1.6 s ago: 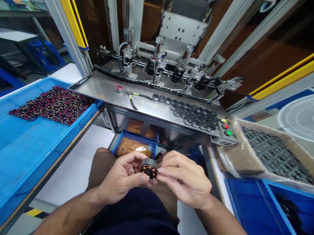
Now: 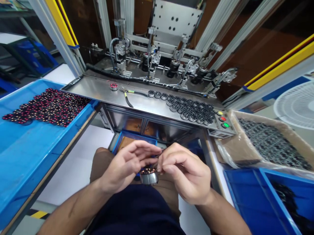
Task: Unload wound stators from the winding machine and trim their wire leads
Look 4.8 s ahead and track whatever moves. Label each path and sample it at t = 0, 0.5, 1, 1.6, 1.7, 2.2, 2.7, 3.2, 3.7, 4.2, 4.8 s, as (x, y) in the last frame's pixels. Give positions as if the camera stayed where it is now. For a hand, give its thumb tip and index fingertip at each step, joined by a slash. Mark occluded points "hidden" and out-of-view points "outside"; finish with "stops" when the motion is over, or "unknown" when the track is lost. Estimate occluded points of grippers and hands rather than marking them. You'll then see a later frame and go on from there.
stator with copper windings: (149, 176) (147, 162) (156, 170) (147, 156) (146, 157) (150, 160) (158, 159) (149, 156) (146, 162) (147, 173) (143, 163)
left hand: (137, 162)/(150, 151) (151, 175)/(150, 147) (155, 186)/(158, 156) (148, 171)/(145, 155) (148, 170)/(145, 155) (149, 172)/(149, 159) (151, 180)/(146, 140) (150, 159)/(154, 146) (142, 163)/(153, 151) (141, 179)/(154, 164) (141, 172)/(149, 153)
right hand: (164, 165)/(163, 170) (169, 159)/(168, 165) (169, 161)/(168, 167) (151, 173)/(153, 180) (149, 171)/(151, 178) (162, 175)/(145, 167) (152, 167)/(160, 151) (166, 175)/(176, 163) (159, 161)/(155, 162) (168, 161)/(165, 163) (171, 181)/(169, 171)

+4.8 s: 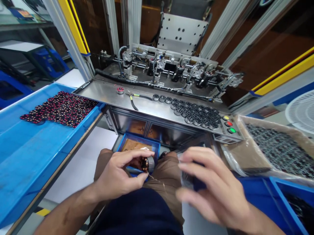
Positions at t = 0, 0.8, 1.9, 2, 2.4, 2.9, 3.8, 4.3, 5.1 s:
stator with copper windings: (147, 164) (133, 155) (108, 146) (113, 146) (129, 148) (129, 150) (127, 153) (128, 155) (129, 159)
green and black wire cutters: (134, 98) (134, 98) (152, 142) (147, 170) (148, 178) (146, 177) (143, 176) (145, 173) (155, 164)
left hand: (145, 174)/(153, 155) (137, 163)/(136, 147) (113, 153)/(108, 137) (117, 153)/(113, 137) (133, 156)/(131, 139) (133, 157)/(130, 141) (127, 156)/(128, 148) (128, 159)/(130, 151) (128, 168)/(131, 158)
right hand: (175, 184)/(173, 173) (168, 161)/(160, 159) (148, 153)/(145, 138) (148, 185)/(143, 162) (150, 197)/(142, 163) (147, 192)/(137, 163) (148, 191)/(137, 161) (148, 186)/(139, 161) (154, 175)/(149, 154)

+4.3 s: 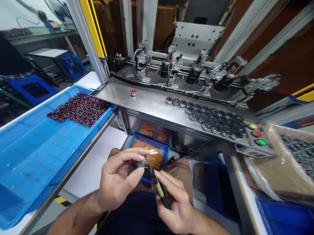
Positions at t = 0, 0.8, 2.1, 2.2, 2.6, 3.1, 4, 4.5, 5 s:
stator with copper windings: (141, 164) (142, 168) (146, 170) (145, 170) (146, 170) (145, 165) (58, 134) (65, 121) hidden
green and black wire cutters: (158, 186) (169, 176) (168, 201) (168, 201) (168, 202) (181, 188) (149, 97) (147, 99) (147, 99)
left hand: (141, 168)/(144, 160) (140, 177)/(145, 168) (141, 175)/(147, 168) (141, 175)/(148, 168) (141, 176)/(146, 169) (141, 172)/(148, 172) (65, 132)/(59, 129) (67, 119)/(63, 117) (88, 108)/(80, 98)
right hand: (160, 199)/(152, 172) (166, 187)/(162, 164) outside/(157, 184) outside/(156, 185) outside/(154, 191) (182, 223)/(167, 193) (148, 102)/(152, 97) (138, 111)/(141, 102) unknown

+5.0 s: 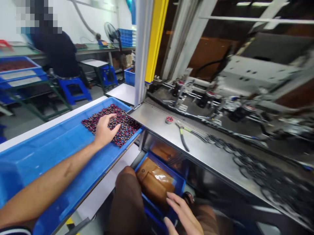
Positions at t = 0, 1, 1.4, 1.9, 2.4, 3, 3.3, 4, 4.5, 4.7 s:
stator with red windings: (169, 120) outside outside outside outside outside outside outside outside outside
left hand: (120, 126)/(116, 116) outside outside outside outside outside outside outside outside outside

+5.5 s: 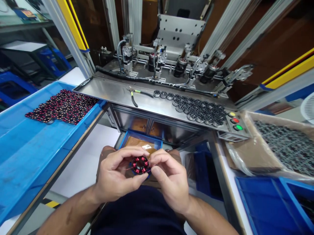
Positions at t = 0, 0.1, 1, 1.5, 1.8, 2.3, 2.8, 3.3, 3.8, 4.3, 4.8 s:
stator with red windings: (141, 165) (142, 167) (141, 166) (141, 171) (144, 168) (145, 164) (149, 159) (151, 162) (151, 165) (152, 166) (151, 167)
left hand: (145, 174)/(144, 155) (145, 175)/(145, 156) (144, 173)/(145, 153) (146, 187)/(151, 161) (149, 185)/(152, 160) (152, 176)/(144, 154) (142, 169)/(151, 154) (141, 174)/(139, 166) (148, 179)/(149, 161) (156, 182)/(147, 158) (152, 179)/(146, 160)
right hand: (153, 165)/(153, 169) (155, 165)/(155, 171) (154, 176)/(152, 178) (147, 190)/(146, 177) (153, 179)/(151, 178) (159, 166)/(155, 169) (161, 163)/(159, 166) (163, 157)/(160, 165) (165, 166)/(162, 171) (160, 158)/(159, 170) (160, 157)/(160, 169)

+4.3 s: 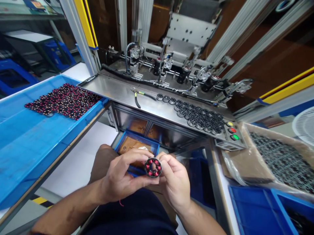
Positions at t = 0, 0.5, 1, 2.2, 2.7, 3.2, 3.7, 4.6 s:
stator with red windings: (153, 167) (152, 169) (155, 174) (151, 167) (144, 159) (147, 168) (143, 170) (144, 154)
left hand: (156, 184)/(151, 159) (152, 181)/(149, 161) (148, 174)/(155, 165) (130, 182)/(139, 151) (140, 183)/(143, 155) (140, 163)/(154, 171) (142, 151)/(159, 189) (141, 161)/(143, 150)
right hand: (161, 160)/(158, 172) (161, 159)/(160, 171) (166, 176)/(163, 176) (165, 167)/(160, 170) (161, 164)/(154, 165) (163, 167)/(156, 169) (162, 165)/(157, 172) (148, 167)/(148, 179)

